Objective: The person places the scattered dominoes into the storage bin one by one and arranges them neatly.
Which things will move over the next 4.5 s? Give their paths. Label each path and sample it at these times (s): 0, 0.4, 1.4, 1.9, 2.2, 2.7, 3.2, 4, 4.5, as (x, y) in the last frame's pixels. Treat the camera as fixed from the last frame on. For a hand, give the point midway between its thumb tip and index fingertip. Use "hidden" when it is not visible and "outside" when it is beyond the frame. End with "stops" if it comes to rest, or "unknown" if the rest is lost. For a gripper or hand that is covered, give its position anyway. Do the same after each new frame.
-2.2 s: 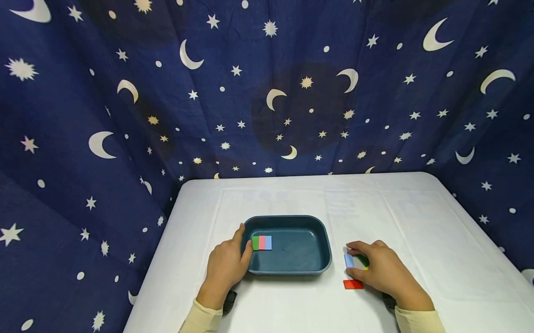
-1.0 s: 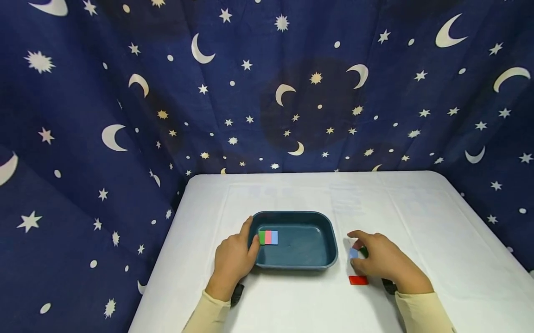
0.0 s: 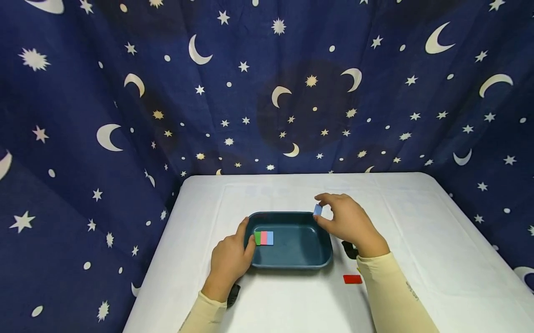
light blue domino: (318, 210) (292, 213) (276, 235) stops
right hand: (324, 209) (299, 213) (281, 233) (281, 235) (280, 236) (279, 236) (280, 237) (295, 230) (322, 240)

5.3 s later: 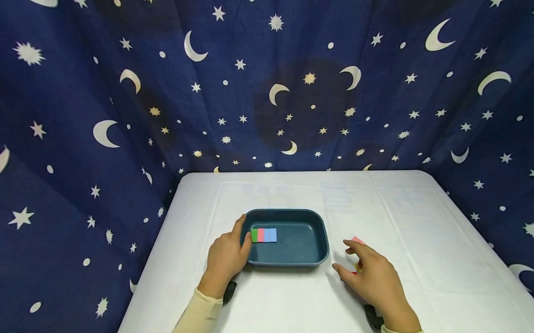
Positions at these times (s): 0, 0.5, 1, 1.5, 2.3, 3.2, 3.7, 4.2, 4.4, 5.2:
red domino: hidden (352, 273) (352, 273) (350, 275) (348, 272) (346, 271) (346, 272) (342, 262) (335, 252) (289, 220)
right hand: (347, 256) (352, 261) (351, 266) (354, 270) (355, 269) (354, 268) (354, 268) (348, 254) (341, 245) (293, 218)

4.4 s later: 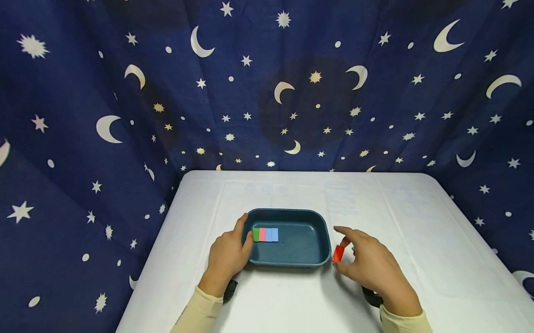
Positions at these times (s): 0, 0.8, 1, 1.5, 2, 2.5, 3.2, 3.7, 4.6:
red domino: (338, 253) (292, 220) (285, 217) (278, 226) (282, 232) (281, 234) (280, 234) (280, 231) (283, 236)
right hand: (344, 246) (296, 217) (290, 216) (282, 225) (285, 231) (285, 234) (284, 235) (282, 229) (319, 220)

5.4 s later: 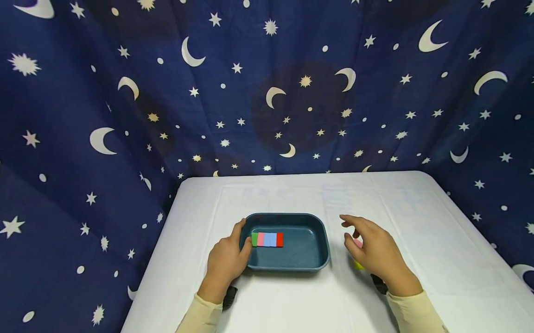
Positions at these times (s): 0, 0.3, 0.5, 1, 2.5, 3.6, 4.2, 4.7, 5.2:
right hand: (353, 227) (361, 228) (367, 228) (372, 232) (370, 239) (369, 240) (370, 235) (368, 234) (364, 231)

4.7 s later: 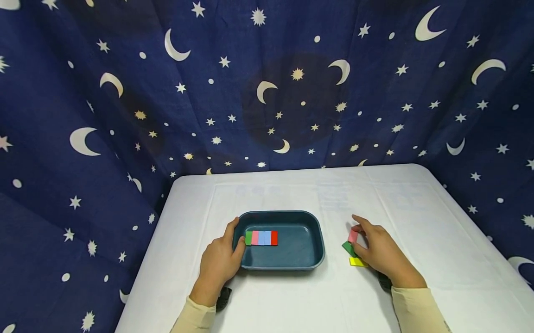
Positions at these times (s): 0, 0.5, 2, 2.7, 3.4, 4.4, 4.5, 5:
pink domino: (353, 237) (352, 232) (264, 216) (279, 232) stops
right hand: (364, 230) (360, 228) (270, 214) (286, 229) (285, 234) stops

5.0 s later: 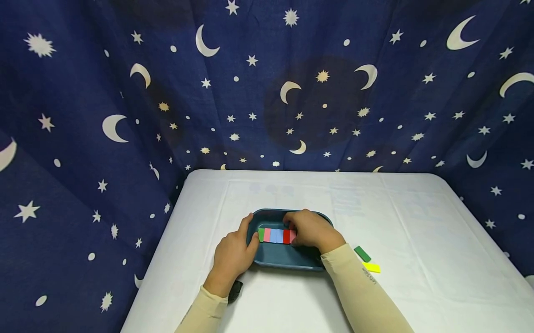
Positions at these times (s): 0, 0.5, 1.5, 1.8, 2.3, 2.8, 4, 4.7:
right hand: (297, 235) (297, 229) (348, 232) (364, 242) (372, 250) stops

